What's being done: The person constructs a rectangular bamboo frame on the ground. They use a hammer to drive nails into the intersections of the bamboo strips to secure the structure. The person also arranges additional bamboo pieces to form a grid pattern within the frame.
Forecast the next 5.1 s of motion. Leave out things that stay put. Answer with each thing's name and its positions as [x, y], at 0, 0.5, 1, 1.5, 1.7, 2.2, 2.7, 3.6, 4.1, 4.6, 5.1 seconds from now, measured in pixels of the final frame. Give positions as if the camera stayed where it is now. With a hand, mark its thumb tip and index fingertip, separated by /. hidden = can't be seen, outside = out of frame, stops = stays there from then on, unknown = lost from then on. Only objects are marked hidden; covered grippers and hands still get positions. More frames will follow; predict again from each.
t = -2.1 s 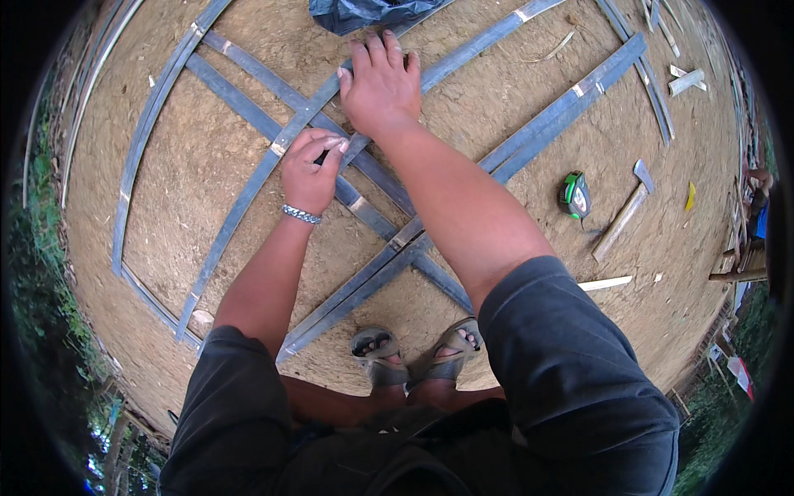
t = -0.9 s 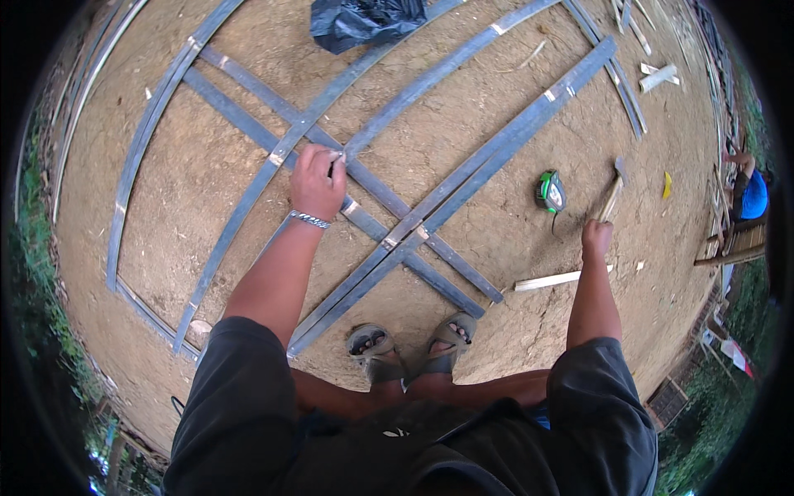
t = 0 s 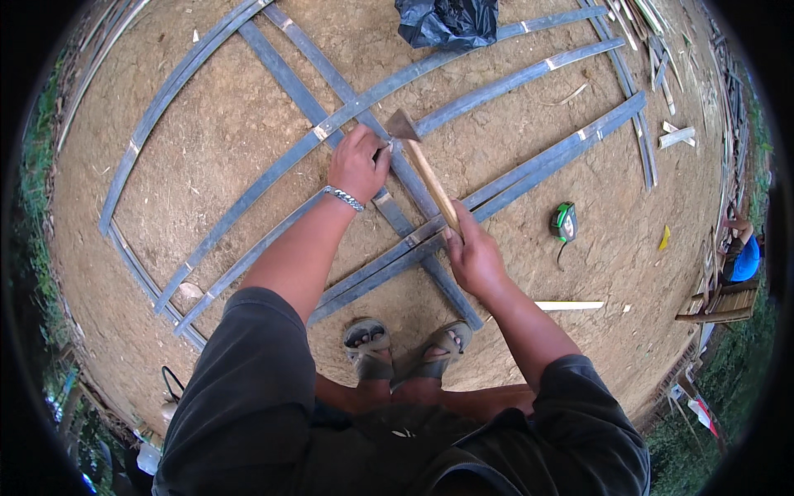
hatchet with wooden handle: [426, 171] [437, 176] [428, 176] [421, 182] [422, 182] [437, 170] [451, 165] [455, 182] [541, 130] stops
left hand: [386, 150]/[379, 147] [384, 151]/[379, 148] [385, 153]/[380, 151] [344, 126]/[331, 108] [352, 122]/[335, 101] unknown
right hand: [449, 235]/[454, 201] [450, 240]/[454, 203] [450, 240]/[455, 205] [441, 242]/[445, 207] [445, 236]/[448, 203] [459, 232]/[464, 198] [456, 233]/[461, 205] [459, 239]/[466, 218] [502, 156]/[501, 156] [490, 160]/[491, 159] [492, 158]/[495, 157]

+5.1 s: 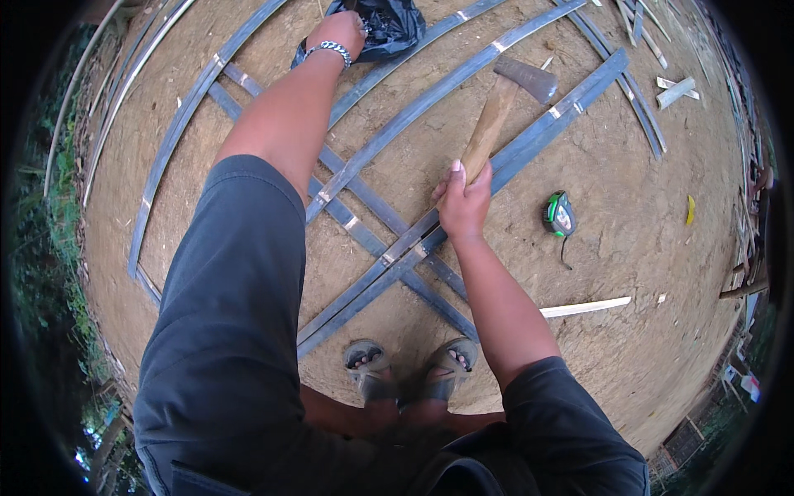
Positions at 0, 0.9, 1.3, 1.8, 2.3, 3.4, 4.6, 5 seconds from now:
hatchet with wooden handle: [494, 118] [482, 126] [455, 158] [386, 238] [375, 245] [511, 251] [427, 286] [427, 286]
left hand: [361, 31]/[354, 28] [330, 40]/[333, 34] [303, 217]/[298, 211] [312, 225]/[303, 220] [311, 226]/[300, 224] [304, 228]/[293, 224] [314, 230]/[303, 221] [312, 229]/[301, 219]
right hand: [456, 161]/[462, 159] [460, 158]/[469, 153] [453, 200]/[460, 184] [404, 261]/[404, 249] [417, 242]/[415, 240] [534, 295]/[536, 267] [366, 191]/[383, 155] [357, 195]/[365, 172]

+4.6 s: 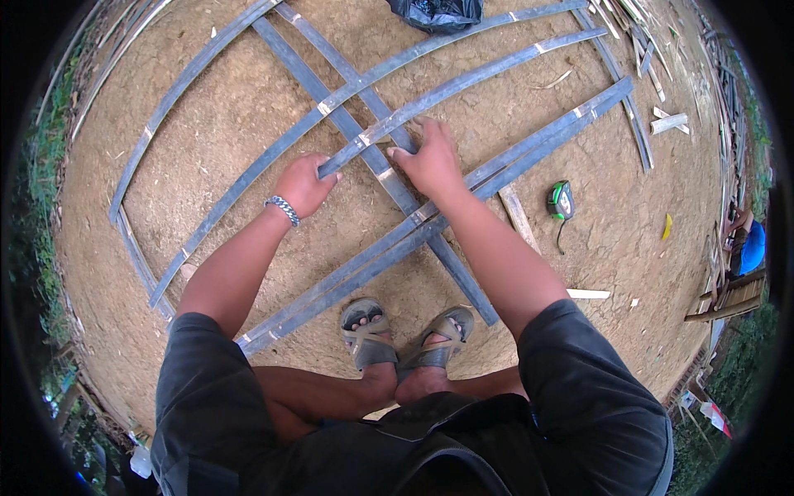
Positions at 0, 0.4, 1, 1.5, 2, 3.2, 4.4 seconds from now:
hatchet with wooden handle: [517, 217] [517, 217] [517, 217] [517, 217] [517, 217] [528, 223] [415, 160]
left hand: [339, 176]/[327, 167] [338, 175]/[326, 165] [343, 176]/[330, 170] [345, 176]/[332, 173] [345, 172]/[332, 171] [343, 155]/[344, 145] [361, 148]/[361, 142]
right hand: [401, 147]/[420, 119] [390, 151]/[395, 133] [396, 158]/[393, 143] [395, 157]/[389, 145] [442, 150]/[449, 135] [539, 273]/[546, 252] [425, 244]/[419, 217]

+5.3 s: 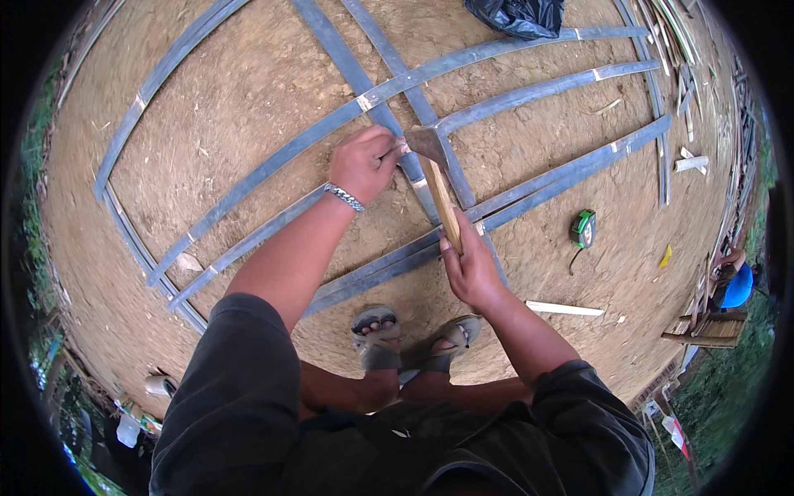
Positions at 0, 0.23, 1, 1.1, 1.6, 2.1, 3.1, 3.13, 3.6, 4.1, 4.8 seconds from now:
hatchet with wooden handle: [437, 186] [433, 182] [447, 174] [458, 184] [449, 177] [466, 180] [483, 206] [502, 227] [442, 179] [441, 181] [579, 214]
left hand: [398, 149]/[395, 148] [400, 149]/[396, 146] [398, 146]/[397, 145] [401, 151]/[398, 149] [374, 130]/[372, 114] [375, 128]/[371, 102] [380, 132]/[376, 103] [380, 132]/[376, 103] [378, 133]/[376, 104] [380, 132]/[376, 104] [377, 122]/[378, 112]
right hand: [446, 244]/[452, 207] [449, 238]/[455, 201] [458, 234]/[466, 194] [458, 239]/[466, 200] [454, 234]/[463, 194] [458, 238]/[468, 198] [454, 244]/[459, 210] [454, 243]/[459, 209] [458, 233]/[465, 207] [456, 226]/[462, 210] [560, 255]/[571, 248]

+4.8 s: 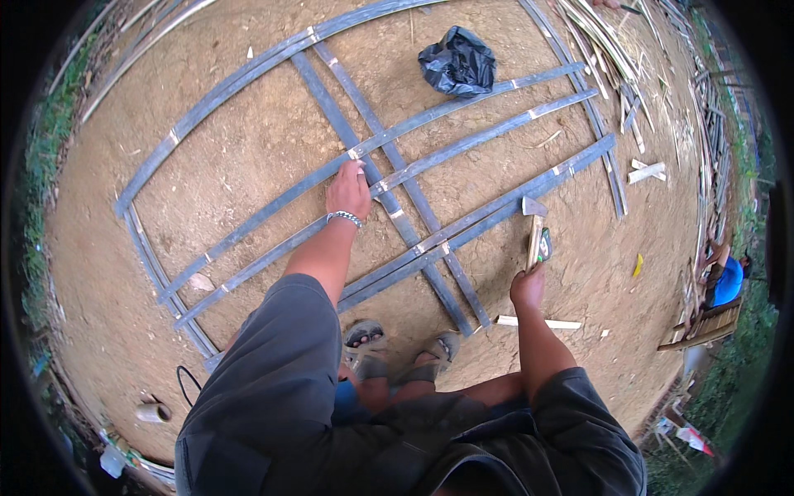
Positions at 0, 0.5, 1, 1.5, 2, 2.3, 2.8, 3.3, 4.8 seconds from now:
hatchet with wooden handle: [535, 233] [512, 260] [520, 276] stops
bamboo grid frame: [378, 171] [364, 172] [371, 170] [368, 172] [372, 172] [372, 171] [369, 170] [375, 173] [601, 369]
left hand: [359, 172]/[360, 164] [357, 188]/[347, 185] [362, 199]/[350, 185] [361, 194]/[352, 181] [357, 193]/[349, 181] [357, 193]/[350, 186] [356, 197]/[347, 177] [306, 279]/[280, 254] unknown
right hand: [523, 272]/[533, 264] [512, 294]/[523, 286] [435, 294]/[451, 275] [436, 306]/[447, 291] [441, 306]/[447, 293] [446, 305]/[447, 294] [447, 311]/[451, 295] [433, 323]/[447, 299] [591, 451]/[595, 434]

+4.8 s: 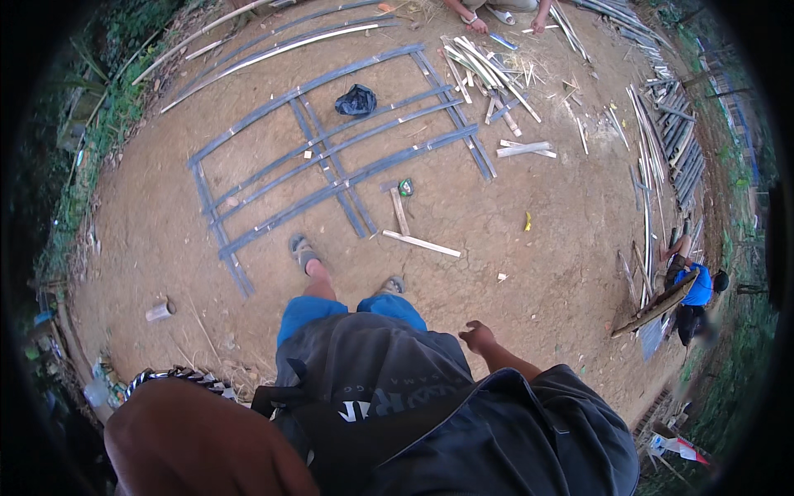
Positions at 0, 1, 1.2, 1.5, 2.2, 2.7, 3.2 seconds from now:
right hand: [457, 335]/[466, 326] [420, 317]/[421, 311] [402, 286]/[393, 314] [398, 248]/[389, 249] [528, 317]/[514, 306] [530, 455]/[511, 440] [514, 449]/[502, 440]

